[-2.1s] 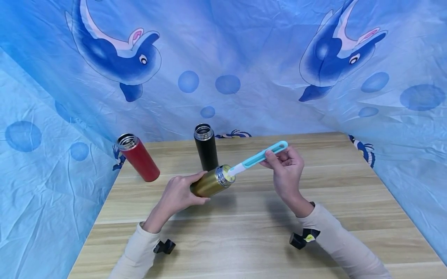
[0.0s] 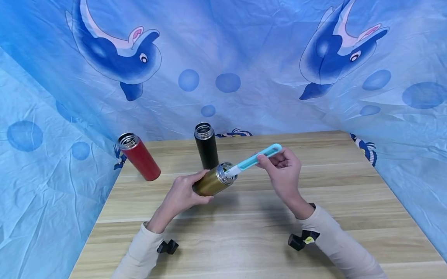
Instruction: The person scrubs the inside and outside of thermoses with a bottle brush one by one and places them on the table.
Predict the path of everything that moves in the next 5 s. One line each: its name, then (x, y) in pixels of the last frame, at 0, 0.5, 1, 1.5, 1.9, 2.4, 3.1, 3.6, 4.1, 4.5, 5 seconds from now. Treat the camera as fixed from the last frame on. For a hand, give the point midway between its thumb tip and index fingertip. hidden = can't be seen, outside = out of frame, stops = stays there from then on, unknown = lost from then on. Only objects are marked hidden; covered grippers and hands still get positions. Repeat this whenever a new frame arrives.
sponge bottle brush with turquoise handle: (234, 170) (238, 167) (240, 166) (239, 167) (238, 168) (233, 172) (231, 173) (234, 171) (242, 167) (244, 167) (246, 166)
right hand: (258, 156) (264, 151) (266, 150) (266, 151) (264, 152) (256, 157) (251, 160) (259, 155) (268, 151) (271, 149) (275, 148)

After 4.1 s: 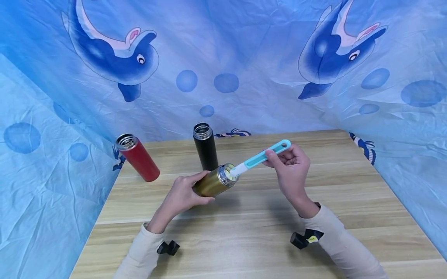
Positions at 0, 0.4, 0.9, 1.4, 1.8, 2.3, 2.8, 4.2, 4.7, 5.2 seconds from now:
gold thermos: (210, 184) (209, 185) (208, 185) (206, 186) (205, 186) (206, 186) (205, 185) (202, 184) stops
sponge bottle brush with turquoise handle: (241, 168) (243, 168) (245, 167) (248, 165) (253, 163) (255, 162) (258, 161) (264, 158) stops
right hand: (267, 152) (270, 150) (273, 149) (277, 148) (282, 145) (286, 143) (289, 143) (300, 141) (303, 141) (305, 142)

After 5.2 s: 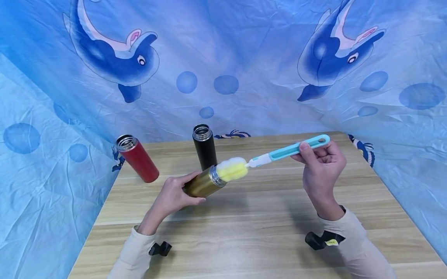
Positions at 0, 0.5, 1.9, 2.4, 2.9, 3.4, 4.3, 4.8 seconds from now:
sponge bottle brush with turquoise handle: (265, 159) (266, 159) (281, 158) (275, 163) (269, 157) (267, 154) (273, 149) (274, 152)
right hand: (303, 143) (304, 145) (323, 143) (315, 146) (309, 141) (305, 139) (310, 141) (311, 144)

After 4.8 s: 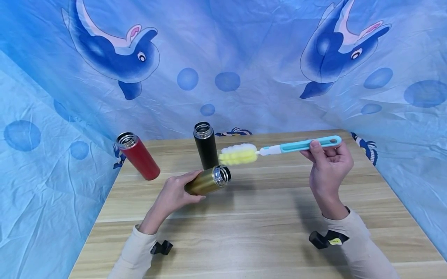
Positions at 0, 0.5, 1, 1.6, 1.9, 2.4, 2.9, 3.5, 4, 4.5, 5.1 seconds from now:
gold thermos: (201, 184) (200, 183) (204, 184) (207, 186) (207, 187) (200, 185) (198, 188) (204, 192) (207, 193) (213, 195) (220, 197)
sponge bottle brush with turquoise handle: (277, 150) (277, 152) (276, 149) (269, 150) (269, 154) (272, 164) (277, 163) (286, 157) (287, 156) (286, 153) (276, 149)
left hand: (199, 185) (198, 185) (202, 186) (205, 189) (205, 189) (199, 186) (198, 187) (203, 190) (204, 189) (208, 188) (212, 188)
right hand: (314, 141) (313, 143) (310, 139) (306, 140) (308, 143) (310, 146) (315, 145) (325, 142) (325, 142) (326, 140) (315, 141)

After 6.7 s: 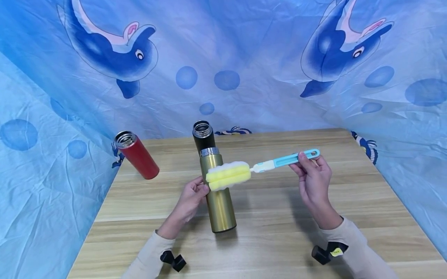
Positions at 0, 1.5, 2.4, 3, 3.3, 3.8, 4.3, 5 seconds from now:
sponge bottle brush with turquoise handle: (266, 165) (262, 197) (264, 185) (263, 179) (264, 179) (265, 176) (266, 169) (264, 162)
left hand: (207, 181) (203, 181) (205, 184) (206, 183) (205, 185) (205, 187) (209, 190) (209, 190)
right hand: (300, 153) (293, 173) (297, 167) (296, 161) (297, 161) (298, 159) (298, 153) (297, 147)

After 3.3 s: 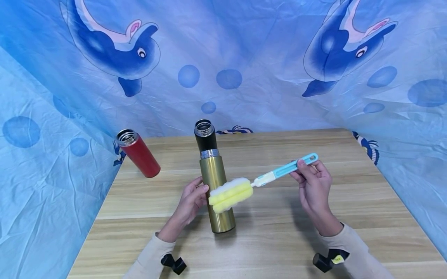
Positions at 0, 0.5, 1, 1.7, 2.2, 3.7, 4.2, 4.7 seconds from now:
sponge bottle brush with turquoise handle: (266, 178) (267, 176) (268, 169) (266, 162) (265, 158) (265, 154) (263, 158) (263, 161)
right hand: (299, 161) (300, 159) (300, 153) (299, 147) (300, 143) (300, 144) (299, 149) (299, 151)

